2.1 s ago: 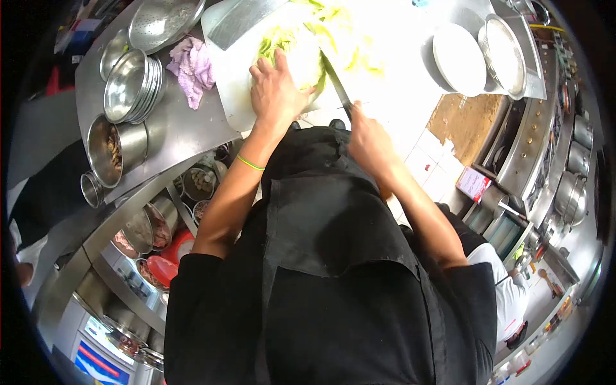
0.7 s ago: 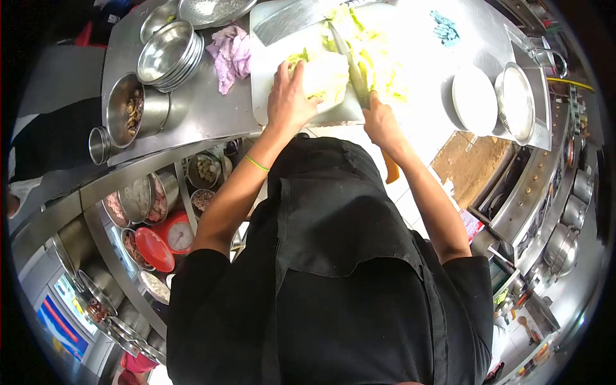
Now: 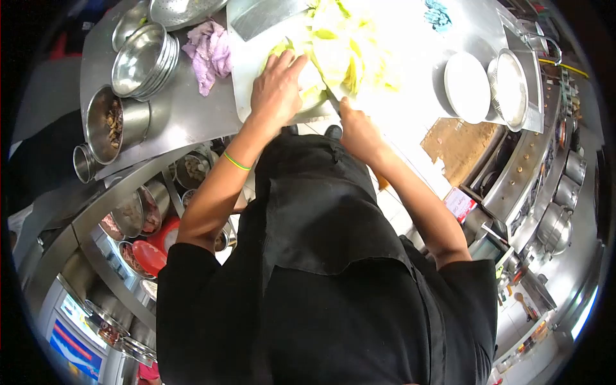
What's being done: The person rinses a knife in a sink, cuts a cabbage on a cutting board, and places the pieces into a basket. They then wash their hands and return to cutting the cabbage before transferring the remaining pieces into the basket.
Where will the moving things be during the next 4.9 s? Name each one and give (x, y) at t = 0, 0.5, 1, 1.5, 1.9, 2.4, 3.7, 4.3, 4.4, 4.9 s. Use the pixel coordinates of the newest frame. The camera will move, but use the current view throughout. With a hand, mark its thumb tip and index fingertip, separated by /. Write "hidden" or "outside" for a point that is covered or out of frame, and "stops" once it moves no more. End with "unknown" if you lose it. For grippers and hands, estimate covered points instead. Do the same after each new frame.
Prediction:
long knife with orange handle: (332, 98) (346, 89) (323, 102) (326, 98) (323, 97) (312, 127) (313, 98) (352, 25) (332, 3) (323, 7)
cabbage chunk with core: (302, 79) (303, 78) (292, 83) (294, 85) (280, 92) (277, 95) (273, 94) (285, 104) (285, 97) (328, 132)
left hand: (296, 82)/(304, 56) (289, 90)/(288, 67) (285, 90)/(288, 65) (283, 90)/(284, 68) (268, 96)/(267, 81) (273, 92)/(270, 80) (260, 109)/(262, 94) (265, 106)/(281, 82) (267, 107)/(278, 80) (346, 141)/(321, 107)
right hand: (351, 125)/(349, 101) (355, 111)/(358, 88) (338, 121)/(337, 101) (331, 109)/(330, 92) (342, 121)/(339, 94) (342, 165)/(334, 136) (327, 110)/(324, 94) (365, 35)/(353, 17) (355, 14)/(342, 0) (461, 78)/(454, 53)

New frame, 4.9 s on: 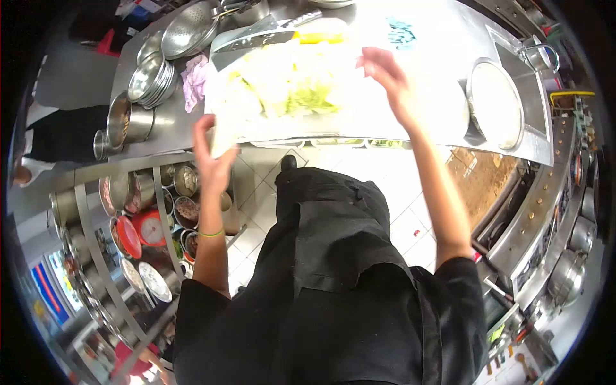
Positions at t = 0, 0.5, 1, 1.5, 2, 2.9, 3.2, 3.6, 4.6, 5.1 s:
cabbage chunk with core: (224, 133) (554, 223) hidden hidden hidden hidden hidden hidden hidden hidden
pile of chopped cabbage: (287, 81) (287, 81) (287, 81) (287, 81) (287, 81) (287, 81) (287, 81) (287, 81) (260, 119) (252, 107)
white plastic basket of cabbage: (335, 142) (335, 142) (335, 142) (335, 142) (335, 142) (326, 144) (336, 206) (306, 215) (279, 179) (267, 176)
left hand: (240, 142)/(221, 114) (505, 216)/(524, 196) (557, 193)/(565, 185) (494, 188)/(491, 177) (424, 236)/(413, 235) (353, 233)/(344, 229) (324, 243)/(319, 241) (325, 252)/(312, 244) (297, 207)/(286, 199) (283, 202)/(273, 195)
right hand: (363, 69)/(360, 48) (564, 239)/(564, 217) unknown

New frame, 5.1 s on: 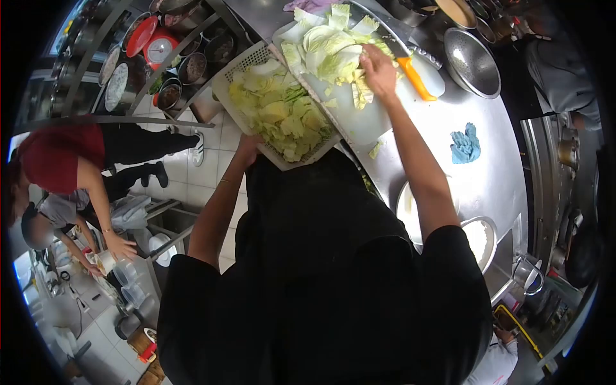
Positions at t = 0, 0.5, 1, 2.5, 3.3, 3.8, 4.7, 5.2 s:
pile of chopped cabbage: (329, 56) (312, 59) (304, 71) (273, 100) (270, 104) (271, 124) (274, 179) (326, 152)
white plastic basket of cabbage: (276, 106) (277, 92) (272, 95) (263, 90) (263, 96) (266, 119) (272, 178) (324, 153)
left hand: (263, 134)/(263, 122) (266, 122)/(266, 109) (255, 124)/(258, 115) (240, 115)/(246, 106) (241, 123)/(246, 115) (242, 155)/(245, 144) (249, 199)/(254, 192) (301, 152)/(302, 148)
right hand: (361, 54)/(364, 43) (298, 81)/(304, 64) (318, 44)/(330, 25) (293, 45)/(288, 30) (280, 62)/(273, 49) (338, 26)/(331, 19) (277, 203)/(272, 181) (331, 162)/(337, 155)

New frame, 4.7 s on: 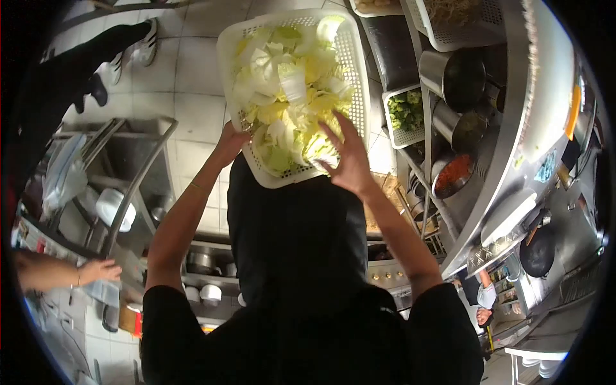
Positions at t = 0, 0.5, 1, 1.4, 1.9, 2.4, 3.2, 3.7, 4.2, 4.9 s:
pile of chopped cabbage: (292, 94) (368, 59) (377, 56) (378, 56) (386, 53) (379, 53) (384, 55) (379, 68) stops
white plastic basket of cabbage: (294, 96) (368, 63) (380, 58) (376, 62) stops
left hand: (250, 133)/(256, 118) (333, 54)/(333, 48) (368, 30)/(368, 27) (317, 67)/(324, 56) (393, 58)/(389, 49) (375, 59)/(375, 59) (381, 68)/(371, 54) (282, 159)/(283, 146) unknown
right hand: (318, 155)/(318, 118) (383, 85)/(393, 77) (409, 49)/(420, 49) (390, 35)/(395, 37) (396, 56)/(404, 51) (394, 34)/(403, 30) (397, 64)/(410, 59) (346, 178)/(336, 178) unknown

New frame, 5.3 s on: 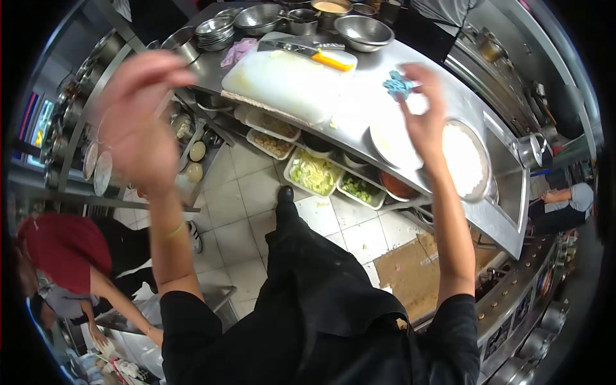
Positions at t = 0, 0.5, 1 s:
long knife with orange handle: (306, 51) (299, 41) (327, 26)
left hand: (147, 99)/(152, 72) (272, 65)/(268, 51) (311, 59)/(317, 52)
right hand: (409, 95)/(414, 65) (334, 60)/(320, 46) (366, 47)/(353, 34)

